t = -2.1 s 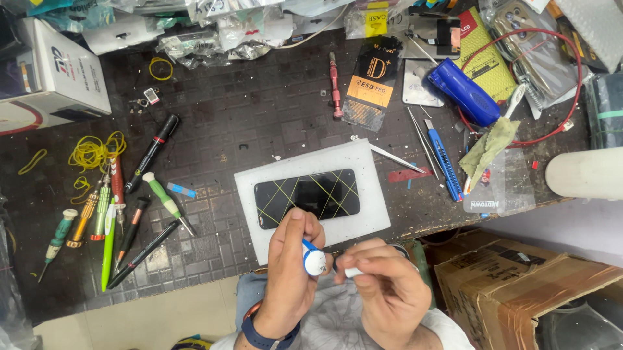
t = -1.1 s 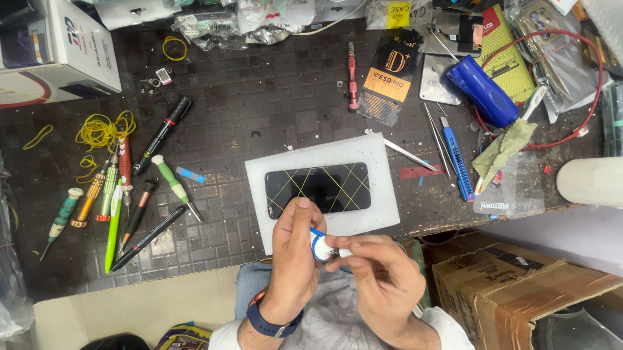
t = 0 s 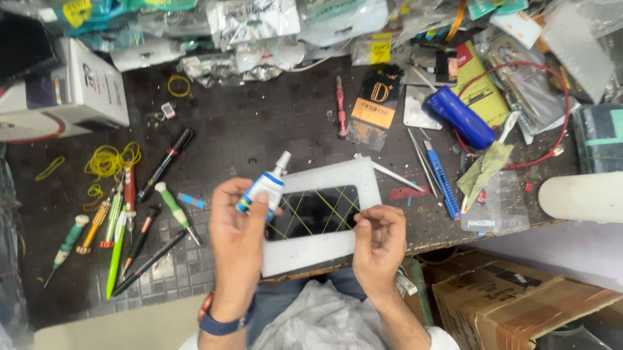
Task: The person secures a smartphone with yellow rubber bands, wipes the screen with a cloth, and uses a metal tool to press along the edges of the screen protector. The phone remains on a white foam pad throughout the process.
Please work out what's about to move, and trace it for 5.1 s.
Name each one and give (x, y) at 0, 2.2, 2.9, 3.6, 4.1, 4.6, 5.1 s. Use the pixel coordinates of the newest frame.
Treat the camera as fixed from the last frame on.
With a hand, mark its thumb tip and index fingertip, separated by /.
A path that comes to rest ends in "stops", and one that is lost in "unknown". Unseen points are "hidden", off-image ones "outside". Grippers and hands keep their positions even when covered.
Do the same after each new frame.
blue and white glue tube: (265, 192) (260, 114) stops
small white glue cap: (283, 159) (288, 120) stops
black smartphone with yellow rubber bands: (311, 212) (311, 212) (311, 212) (311, 212) (312, 214) (370, 225) (369, 248)
white CROWN foam sleeve: hidden hidden (524, 110) (255, 295) (262, 269) (270, 250) (289, 240)
left hand: (263, 197)/(254, 185) (262, 139)/(238, 123) (253, 149)/(237, 141) (280, 347)/(260, 237) (286, 291)/(276, 225) (298, 277)/(287, 203) (312, 273)/(326, 202)

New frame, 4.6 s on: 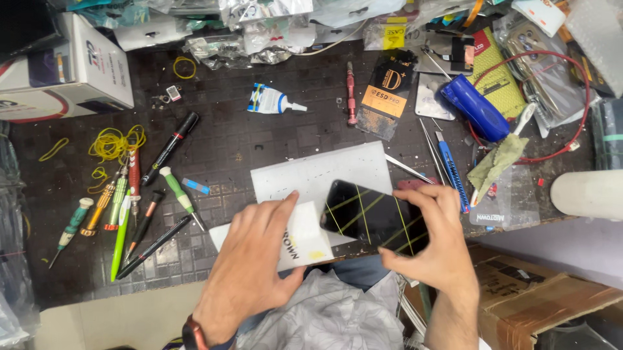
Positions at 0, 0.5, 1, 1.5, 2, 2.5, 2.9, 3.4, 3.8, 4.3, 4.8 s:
black smartphone with yellow rubber bands: (375, 219) (373, 242) (354, 248) (379, 289) (379, 274) (395, 267) (470, 255) (398, 209) (421, 209) (408, 227) (347, 261)
white CROWN foam sleeve: (273, 241) (292, 232) (284, 238) (314, 256) (357, 259) (363, 255) (365, 243) (322, 215) (286, 204) (295, 145) (289, 147)
left hand: (300, 269)/(291, 194) (315, 266)/(332, 195) (319, 276)/(334, 206) (346, 296)/(359, 230) (385, 290)/(368, 227) (389, 277)/(366, 208) (342, 265)/(286, 191) (293, 221)/(280, 197) (254, 210)/(236, 190) (290, 199)/(242, 154) (373, 281)/(347, 198)
right hand: (384, 251)/(398, 196) (390, 273)/(389, 218) (353, 285)/(361, 215) (409, 334)/(444, 279) (369, 307)/(383, 297) (396, 271)/(430, 254) (490, 249)/(534, 239) (412, 215)/(419, 190) (463, 221)/(464, 202) (444, 233)/(437, 210) (385, 243)/(368, 222)

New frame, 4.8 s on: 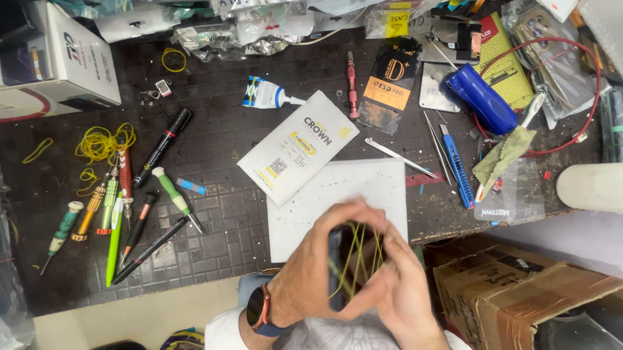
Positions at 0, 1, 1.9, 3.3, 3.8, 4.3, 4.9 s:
black smartphone with yellow rubber bands: (354, 262) (358, 214) (367, 235) (365, 234) (357, 237) (361, 230) (362, 227)
left hand: (388, 289)/(359, 201) (376, 215)/(405, 191) (391, 242)/(386, 196) (339, 288)/(399, 240) (321, 277)/(391, 244) (321, 267)/(389, 231) (324, 267)/(391, 226)
right hand: (392, 242)/(374, 219) (288, 316)/(305, 279) (356, 251)/(371, 227) (351, 246)/(385, 223) (356, 247)/(381, 223) (361, 250)/(385, 225) (392, 245)/(407, 225)

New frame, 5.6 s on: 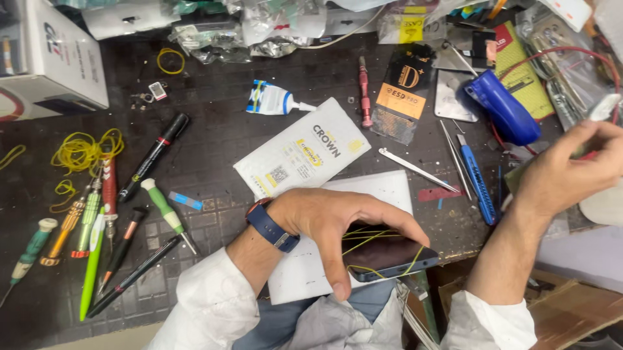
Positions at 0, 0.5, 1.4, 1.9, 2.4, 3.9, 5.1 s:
black smartphone with yellow rubber bands: (383, 251) (375, 251) (379, 254) (369, 250) (374, 251) (378, 266) (382, 272)
white toothbrush with green bristles: (599, 115) (551, 135) (365, 217) (374, 207) (402, 216) (397, 320) (396, 319)
olive green cloth: (516, 178) (500, 175) stops
left hand: (340, 298)/(415, 247) (331, 300)/(408, 250) (331, 283)/(385, 245) (333, 272)/(377, 245) (339, 263)/(373, 244) (369, 313)/(392, 275) (380, 315)/(392, 282)
right hand: (583, 128)/(584, 132) (617, 102)/(605, 102) (435, 286)/(357, 260) (439, 270)/(376, 249) (437, 265)/(363, 252) (427, 314)/(402, 305) (402, 319)/(410, 319)

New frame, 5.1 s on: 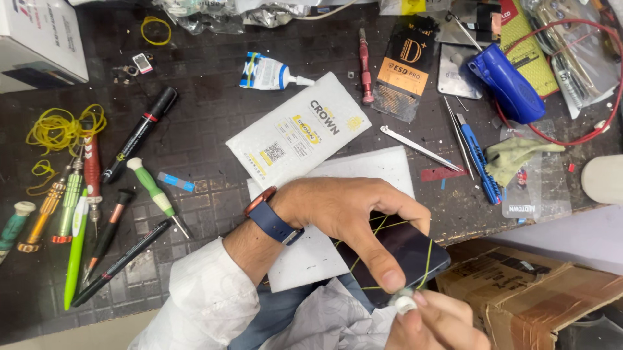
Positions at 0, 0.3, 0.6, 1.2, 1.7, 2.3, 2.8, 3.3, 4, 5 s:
white toothbrush with green bristles: (404, 305) (380, 316) (375, 328) (385, 322) (389, 322) (394, 323) (387, 323) (378, 324) (393, 316) (396, 327)
left hand: (392, 301)/(401, 267) (386, 304)/(398, 270) (381, 308)/(394, 275) (380, 311)/(395, 275) (378, 310)/(388, 275) (383, 308)/(391, 272) (382, 306)/(392, 270) (382, 303)/(398, 269) (383, 301)/(394, 269) (383, 304)/(392, 270)
right hand: (408, 306)/(415, 305) (390, 313)/(404, 305) (388, 319)/(401, 315) (381, 321)/(396, 314) (396, 327)/(403, 318) (399, 312)/(416, 311) (390, 311)/(408, 316) (388, 311)/(402, 314) (396, 309)/(408, 323) (395, 308)/(410, 312)

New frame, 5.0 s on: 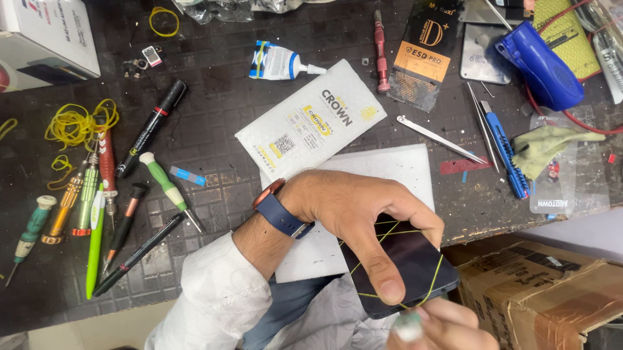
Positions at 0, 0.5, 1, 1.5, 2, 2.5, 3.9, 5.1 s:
white toothbrush with green bristles: (408, 330) (398, 320) (402, 318) (395, 314) (392, 314) (425, 317) (382, 310) (393, 312)
left hand: (391, 310)/(403, 272) (390, 309)/(405, 271) (395, 307)/(411, 270) (393, 298)/(408, 267) (393, 302)/(411, 270) (392, 303)/(415, 270) (392, 294)/(412, 269) (393, 309)/(413, 274)
right hand: (407, 310)/(423, 314) (402, 317)/(410, 321) (398, 313)/(410, 318) (390, 311)/(406, 314) (406, 319)/(409, 318) (420, 300)/(436, 302) (403, 303)/(421, 305) (410, 304)/(425, 309)

